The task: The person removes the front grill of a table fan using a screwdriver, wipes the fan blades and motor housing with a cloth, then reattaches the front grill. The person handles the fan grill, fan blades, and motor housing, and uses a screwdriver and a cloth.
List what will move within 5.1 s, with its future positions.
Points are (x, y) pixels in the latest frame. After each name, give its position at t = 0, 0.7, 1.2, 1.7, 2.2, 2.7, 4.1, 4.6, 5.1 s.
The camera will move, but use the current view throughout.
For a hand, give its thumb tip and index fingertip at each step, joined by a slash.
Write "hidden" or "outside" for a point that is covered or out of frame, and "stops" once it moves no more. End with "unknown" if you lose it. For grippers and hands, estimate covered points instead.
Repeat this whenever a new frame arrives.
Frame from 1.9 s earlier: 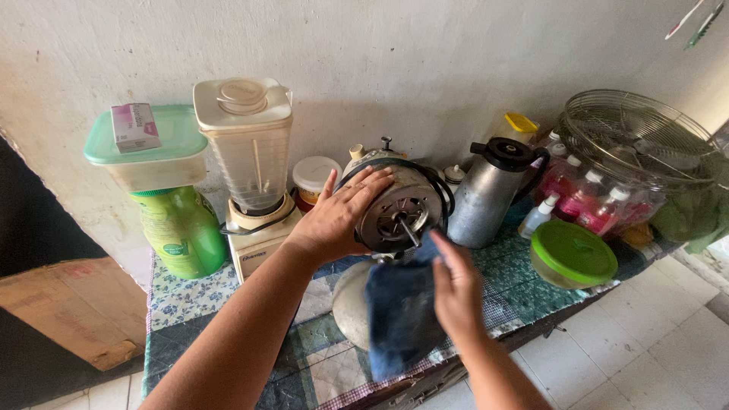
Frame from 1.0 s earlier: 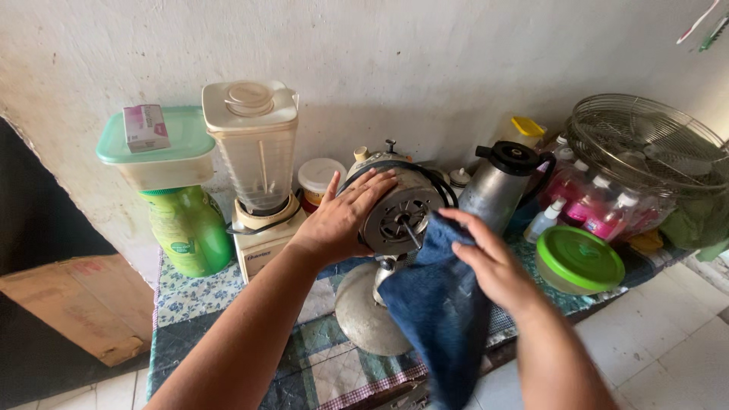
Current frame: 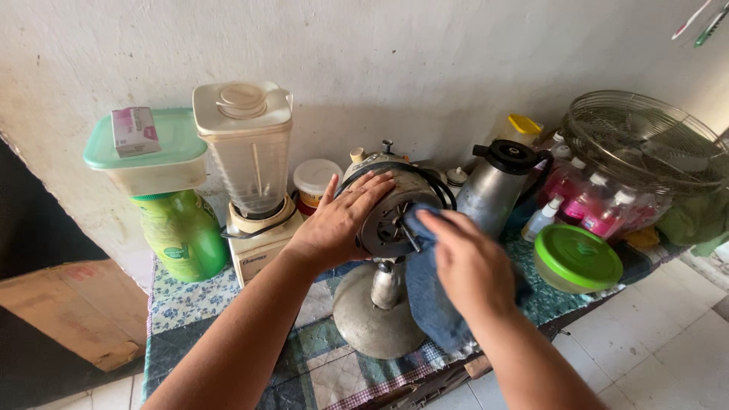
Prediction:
blue denim cloth: (435, 290) (455, 313) (403, 314) (385, 313) (401, 333) (425, 318) (383, 336) (369, 346) (420, 354)
left hand: (375, 261)/(389, 183) (374, 263)/(388, 181) (374, 264)/(389, 179) (376, 263)/(389, 181) (374, 264)/(389, 181) (369, 267)/(387, 180) (375, 263)/(388, 179) (366, 243)/(387, 179) (456, 389)/(423, 304)
right hand: (443, 242)/(429, 215) (458, 241)/(436, 220) (426, 268)/(426, 247) (407, 274)/(404, 244) (395, 270)/(402, 234) (454, 267)/(455, 238) (392, 274)/(388, 244) (378, 289)/(362, 268) (461, 321)/(458, 291)

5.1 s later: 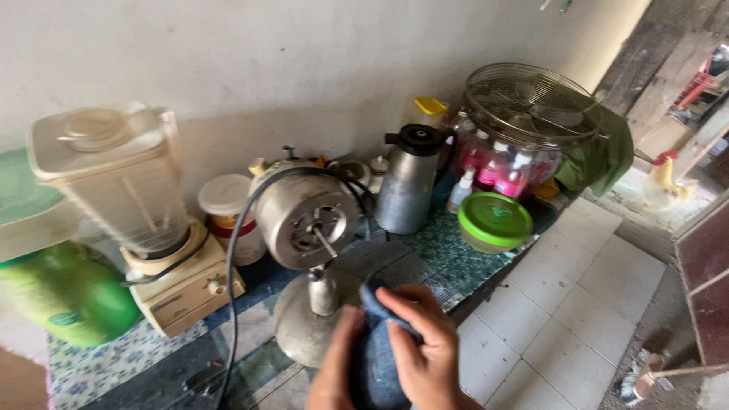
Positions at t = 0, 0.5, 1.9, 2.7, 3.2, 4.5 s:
blue denim cloth: (378, 353) (493, 288) (517, 216) (514, 209) stops
round wire fan grill with handle: (531, 100) (531, 100) (531, 100) (530, 120) (531, 123) (554, 186)
left hand: (401, 389)/(355, 312) (521, 303)/(499, 266) (561, 178)/(559, 157) (481, 105)/(463, 93) (471, 108)/(463, 96) (524, 185)/(499, 148)
right hand: (391, 320)/(381, 292) (528, 298)/(528, 250) (595, 153)/(587, 150) (592, 110)/(602, 103) (587, 110)/(585, 108) (607, 148)/(578, 149)

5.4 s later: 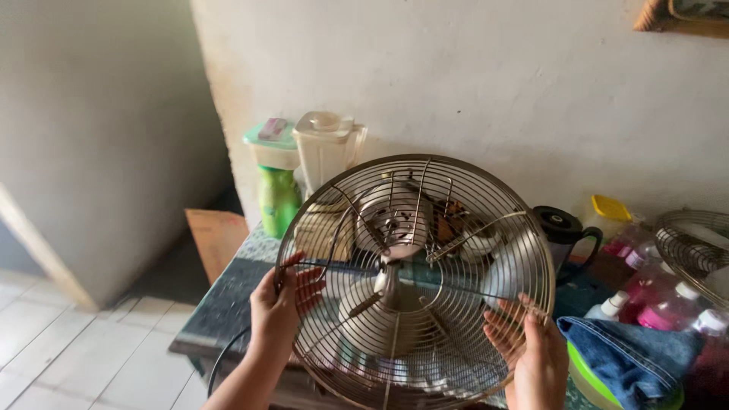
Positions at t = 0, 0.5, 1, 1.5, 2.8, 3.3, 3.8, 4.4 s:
round wire fan grill with handle: (412, 285) (397, 235) (392, 237) (391, 240) (388, 229) (390, 231) (393, 238) (397, 241)
left hand: (289, 270)/(302, 257) (299, 219)/(314, 212) (310, 212)/(329, 213) (312, 214)/(332, 217) (310, 209)/(329, 215) (310, 209)/(330, 215) (311, 214)/(331, 217) (309, 217)/(328, 220)
right hand: (534, 312)/(522, 299) (503, 251)/(494, 247) (500, 257)/(496, 252) (496, 259)/(496, 254) (302, 307)/(307, 301) (339, 327)/(343, 324) (379, 329)/(380, 327) (409, 233)/(414, 224)

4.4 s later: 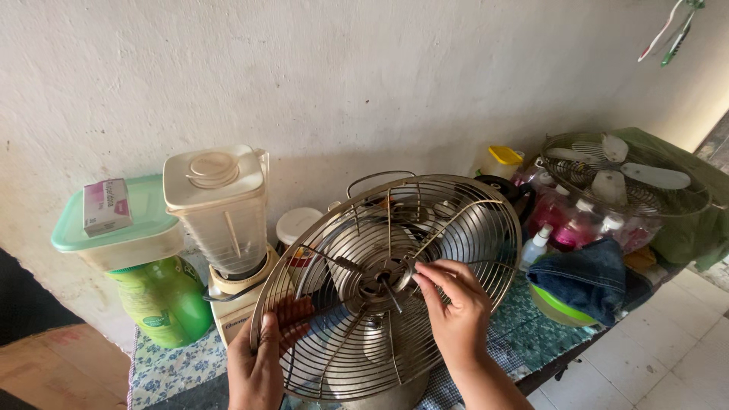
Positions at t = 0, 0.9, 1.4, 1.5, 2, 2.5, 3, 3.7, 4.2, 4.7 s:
right hand: (417, 278)/(421, 266) (410, 269)/(417, 261) stops

